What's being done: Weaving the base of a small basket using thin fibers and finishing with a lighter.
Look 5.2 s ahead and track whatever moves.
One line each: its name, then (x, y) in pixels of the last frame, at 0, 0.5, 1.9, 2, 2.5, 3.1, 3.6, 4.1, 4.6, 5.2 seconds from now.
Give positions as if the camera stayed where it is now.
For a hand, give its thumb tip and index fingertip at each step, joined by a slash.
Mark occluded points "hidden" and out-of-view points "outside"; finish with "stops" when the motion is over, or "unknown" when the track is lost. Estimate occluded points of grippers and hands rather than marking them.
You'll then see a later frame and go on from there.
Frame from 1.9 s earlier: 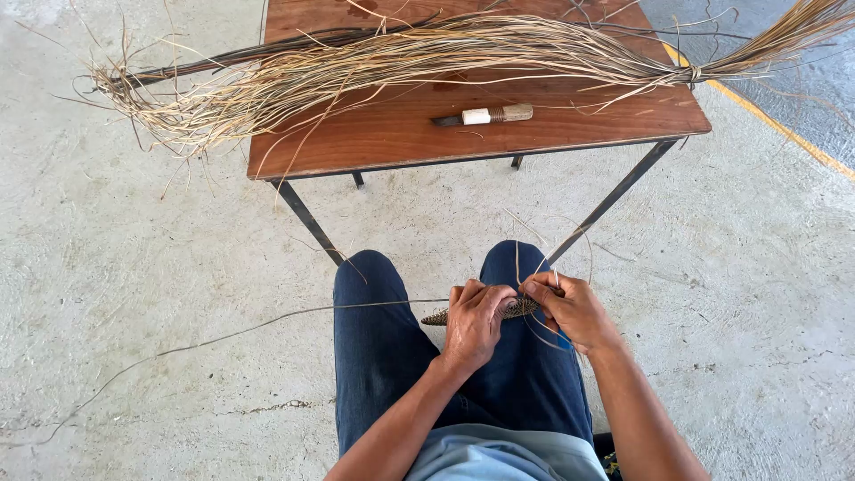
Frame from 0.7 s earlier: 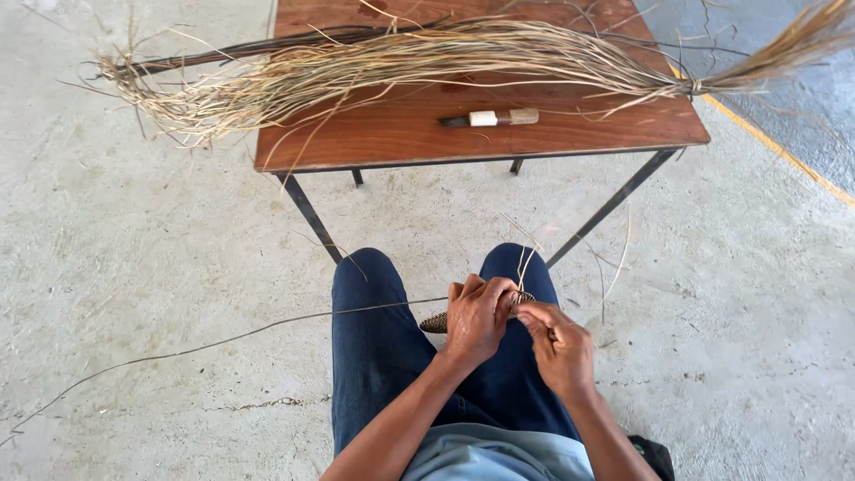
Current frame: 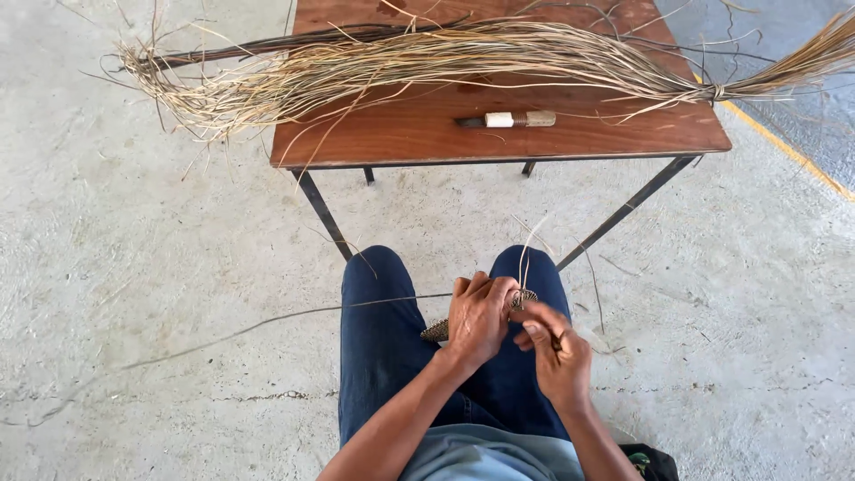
oval woven basket base with trailing fibers: (478, 317) (469, 312) (478, 307) (478, 308) (479, 312) (475, 305) (469, 315) (473, 301) (463, 304) (464, 301)
small blue-handled tool: hidden (758, 405) (622, 338) (612, 333) (722, 357) (638, 322) (692, 370) (796, 462) (638, 375) (553, 329)
left hand: (515, 291)/(515, 288) (510, 282)/(510, 280) (518, 282)/(523, 275) (517, 286)/(531, 266) (519, 291)/(535, 272) (513, 281)/(510, 274) (505, 290)/(505, 286) (509, 280)/(509, 277) (501, 289)/(502, 284) (504, 285)/(501, 283)
right hand: (532, 316)/(527, 303) (811, 407)/(802, 375) (568, 298)/(562, 286) (621, 289)/(615, 277) (763, 304)/(754, 303) (637, 261)/(629, 261) (519, 298)/(522, 287) (651, 355)/(655, 341) (533, 271)/(524, 257) (521, 270)/(513, 278)

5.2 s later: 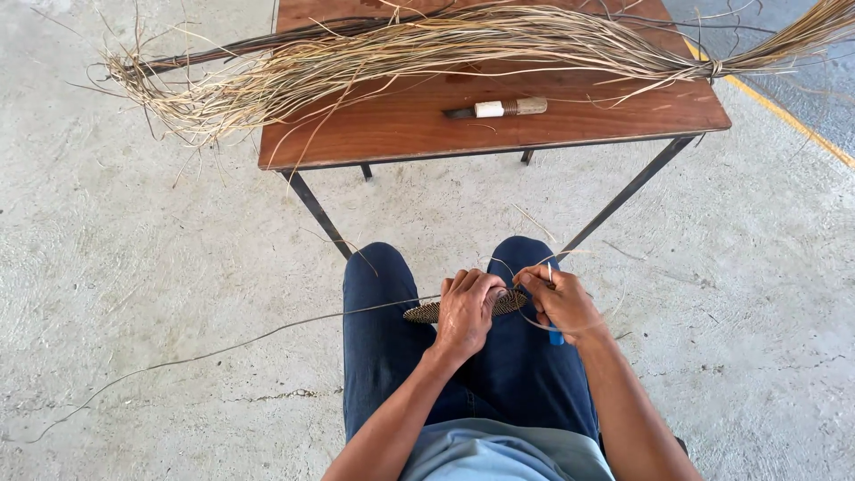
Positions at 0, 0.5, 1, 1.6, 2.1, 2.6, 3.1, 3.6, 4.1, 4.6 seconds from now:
small blue-handled tool: (556, 333) (558, 332) (558, 334) (561, 332) (587, 344) (634, 365) (605, 372) (587, 375) (548, 306) (569, 257)
right hand: (522, 275)/(514, 283) (524, 277)/(517, 288) (524, 280)/(516, 289) (521, 284)/(515, 293) (553, 296)/(551, 281) (622, 316)/(614, 283) (521, 294)/(516, 283) (547, 309)/(543, 305) (539, 248)/(529, 246) (554, 206)/(546, 204)

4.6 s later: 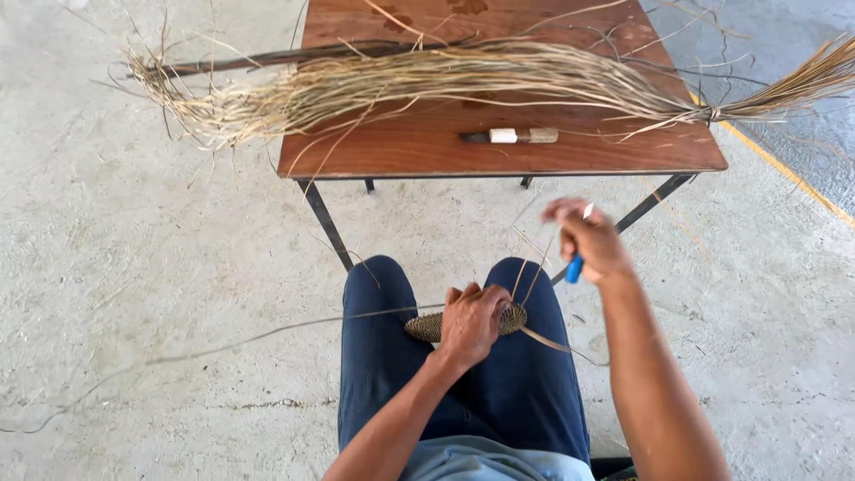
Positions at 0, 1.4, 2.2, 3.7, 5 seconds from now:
small blue-handled tool: (574, 269) hidden hidden hidden (561, 332)
right hand: (562, 218)/(553, 216) (518, 303)/(519, 292) (522, 296)/(521, 292) (528, 311)/(534, 304) (535, 266)/(533, 266)

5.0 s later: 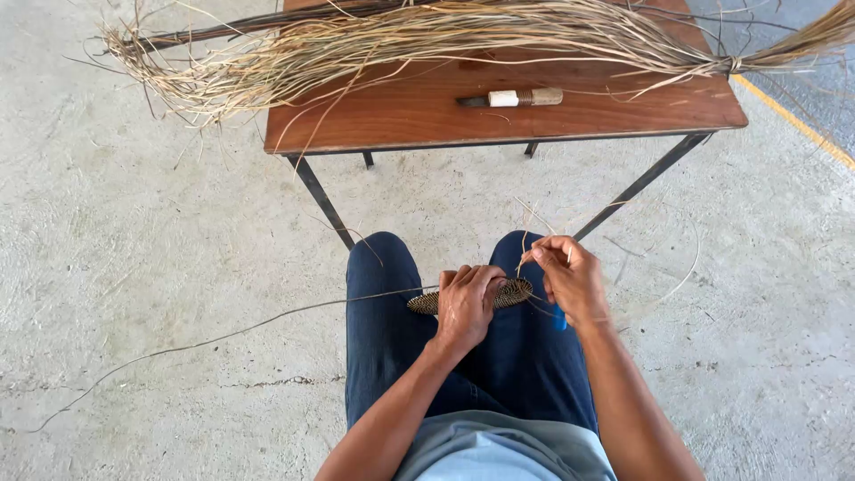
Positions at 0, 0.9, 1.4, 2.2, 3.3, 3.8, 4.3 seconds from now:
left hand: (503, 280)/(501, 277) (506, 286)/(502, 281) (500, 279)/(499, 270) (508, 269)/(504, 268) (504, 274)/(507, 273) (505, 281)/(522, 272) (502, 275)/(519, 272)
right hand: (534, 250)/(532, 250) (521, 272)/(520, 268) (559, 262)/(560, 247) (552, 288)/(559, 257) (522, 302)/(526, 288) (528, 262)/(530, 267) (516, 287)/(521, 269)

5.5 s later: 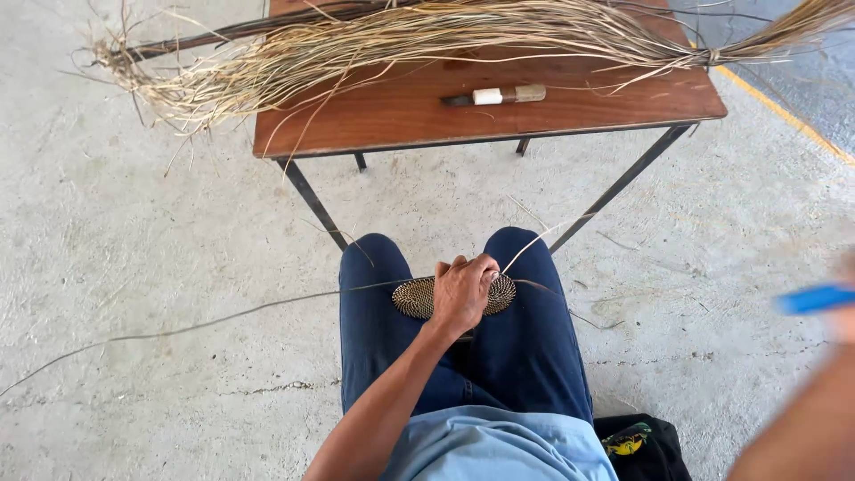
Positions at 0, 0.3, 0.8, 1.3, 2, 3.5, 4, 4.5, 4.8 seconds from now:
small blue-handled tool: (815, 299) (710, 304) (545, 313) (565, 343) (558, 360) hidden hidden hidden hidden
left hand: (496, 272)/(495, 273) (500, 275)/(497, 276) (494, 281)/(500, 273) (490, 286)/(496, 272) (498, 313)/(493, 303) (485, 260)/(481, 266) (488, 265)/(481, 268) (484, 254)/(480, 262) (493, 254)/(488, 260)
right hand: (833, 269)/(812, 282) (519, 289)/(523, 274) (515, 253)/(513, 258) (525, 275)/(516, 284) (514, 298)/(507, 306) (511, 276)/(516, 267) (512, 278)/(513, 268) (507, 281)/(507, 273) (507, 268)/(506, 255)

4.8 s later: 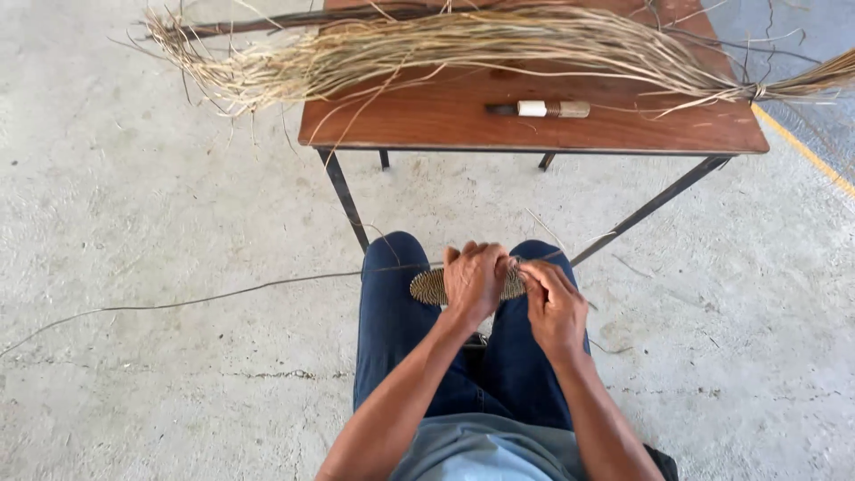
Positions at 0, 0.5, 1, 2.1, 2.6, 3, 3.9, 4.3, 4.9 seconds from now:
small blue-handled tool: hidden hidden (568, 319) (562, 333) (564, 332) (562, 323) (559, 305) hidden hidden
left hand: (511, 260)/(504, 265) (509, 270)/(502, 271) (504, 286)/(508, 279) (511, 288)/(507, 281) (509, 288)/(504, 285) (506, 282)/(509, 277) (501, 285)/(524, 271) (496, 284)/(519, 270) (504, 269)/(527, 248)
right hand: (526, 275)/(526, 261) (799, 358)/(782, 340) (551, 248)/(544, 246) (529, 270)/(526, 268) (527, 272)/(523, 269) (562, 265)/(569, 252) (521, 245)/(520, 249) (526, 295)/(528, 275) (532, 288)/(526, 284)

